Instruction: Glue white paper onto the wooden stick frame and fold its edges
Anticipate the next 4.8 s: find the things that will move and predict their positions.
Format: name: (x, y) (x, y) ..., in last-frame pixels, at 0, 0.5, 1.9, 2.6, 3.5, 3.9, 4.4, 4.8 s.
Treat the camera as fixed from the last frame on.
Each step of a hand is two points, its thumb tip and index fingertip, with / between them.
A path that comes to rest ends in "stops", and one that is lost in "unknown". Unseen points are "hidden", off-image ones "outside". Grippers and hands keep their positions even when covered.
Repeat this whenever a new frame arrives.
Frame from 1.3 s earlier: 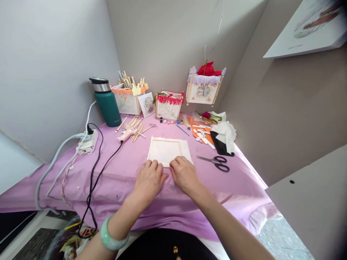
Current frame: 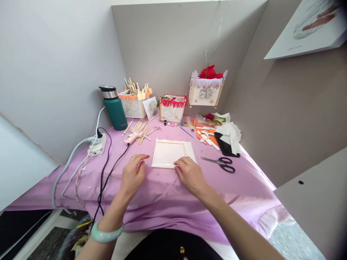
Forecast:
black-handled scissors: (220, 162) (220, 162) (231, 170) (193, 191) (200, 206) (199, 201) stops
left hand: (144, 162)/(151, 158) (162, 171)/(163, 168) (155, 163)/(159, 162) (159, 161)/(158, 164) (184, 175)/(185, 177) stops
right hand: (177, 166)/(174, 167) (169, 168)/(167, 168) (234, 174)/(234, 172) (195, 196)/(188, 191) (210, 205)/(191, 206) (208, 197)/(191, 201) stops

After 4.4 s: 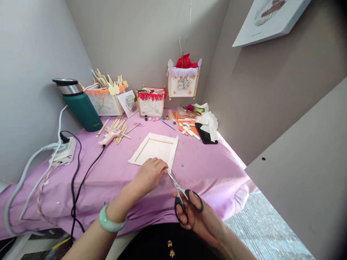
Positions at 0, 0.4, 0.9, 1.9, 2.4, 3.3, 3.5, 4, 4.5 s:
black-handled scissors: (181, 194) (180, 194) (176, 186) (175, 186) (175, 191) (198, 159) (198, 159) (198, 159) (197, 156)
left hand: (165, 169)/(166, 170) (166, 169)/(166, 171) (164, 169)/(166, 170) (165, 169)/(166, 171) (160, 164)/(163, 166) (126, 169)/(130, 163) (125, 162)/(128, 157) (136, 163)/(138, 163) (130, 155)/(130, 157)
right hand: (190, 189)/(175, 196) (187, 188)/(173, 196) (183, 182)/(170, 188) (182, 185)/(170, 190) (180, 188)/(170, 193) (168, 174)/(167, 173) (168, 174)/(166, 173) (168, 175)/(165, 173) (195, 153)/(193, 154)

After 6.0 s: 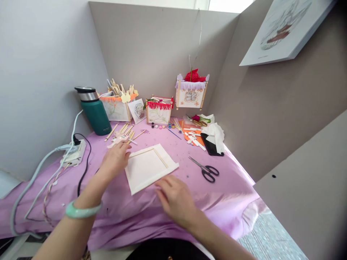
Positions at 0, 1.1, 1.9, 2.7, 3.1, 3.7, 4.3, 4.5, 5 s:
black-handled scissors: (205, 169) (205, 169) (204, 170) (200, 208) (190, 219) (183, 210) (182, 209) (180, 207) (178, 203)
left hand: (129, 153)/(131, 150) (143, 175)/(144, 168) (168, 183)/(171, 183) (169, 187)/(176, 184) (170, 189)/(175, 183) (170, 184)/(173, 181) stops
right hand: (159, 190)/(154, 187) (178, 178)/(179, 173) (212, 171)/(211, 172) (201, 216)/(198, 205) (187, 228)/(185, 218) (178, 205)/(178, 213) (175, 206)/(178, 213) (175, 203)/(176, 210) (170, 199)/(173, 204)

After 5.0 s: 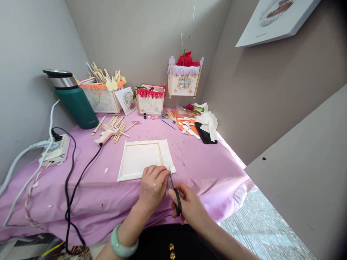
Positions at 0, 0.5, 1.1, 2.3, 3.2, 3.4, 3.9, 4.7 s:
black-handled scissors: (175, 193) (175, 193) (175, 195) (174, 185) (172, 180) (171, 177) stops
right hand: (167, 189)/(171, 193) (168, 189)/(170, 193) (168, 192)/(171, 195) (167, 183)/(172, 187) (163, 176)/(170, 181) (163, 173)/(169, 180) (162, 173)/(169, 179) (165, 173)/(169, 178)

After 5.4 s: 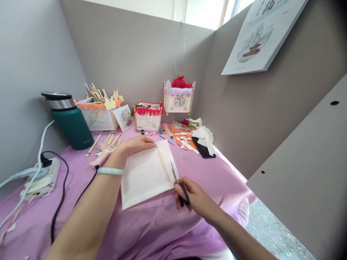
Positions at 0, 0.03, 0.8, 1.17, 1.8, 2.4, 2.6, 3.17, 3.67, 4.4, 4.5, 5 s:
black-handled scissors: (179, 186) (180, 185) (181, 184) (180, 184) (180, 182) (180, 183) (180, 181) (180, 180) (177, 176) (175, 175) stops
right hand: (173, 184)/(175, 189) (173, 184)/(175, 188) (176, 184)/(177, 187) (175, 185)/(177, 186) (176, 185)/(178, 186) (175, 186)/(177, 186) (175, 184)/(177, 185) (175, 183)/(178, 183) (170, 179)/(174, 179) (170, 178)/(173, 177) stops

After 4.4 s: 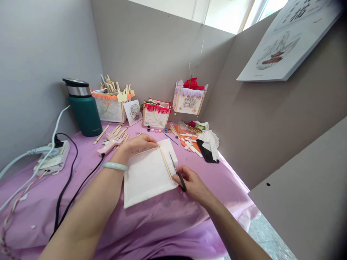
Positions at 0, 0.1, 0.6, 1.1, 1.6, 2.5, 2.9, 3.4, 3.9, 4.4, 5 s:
black-handled scissors: (177, 173) (177, 173) (177, 171) (176, 170) (176, 169) (175, 166) stops
left hand: (159, 147)/(157, 150) (159, 148)/(157, 150) (159, 148)/(158, 150) (159, 147)/(158, 150) (159, 148)/(159, 151) (159, 148)/(159, 151) (160, 148)/(159, 151) (161, 147)/(164, 147) (167, 147)/(166, 148) stops
right hand: (173, 175)/(175, 175) (172, 174)/(174, 174) (172, 173)/(174, 173) (171, 172)/(173, 172) (171, 171)/(173, 170) (170, 169)/(172, 168) (170, 169)/(172, 167) stops

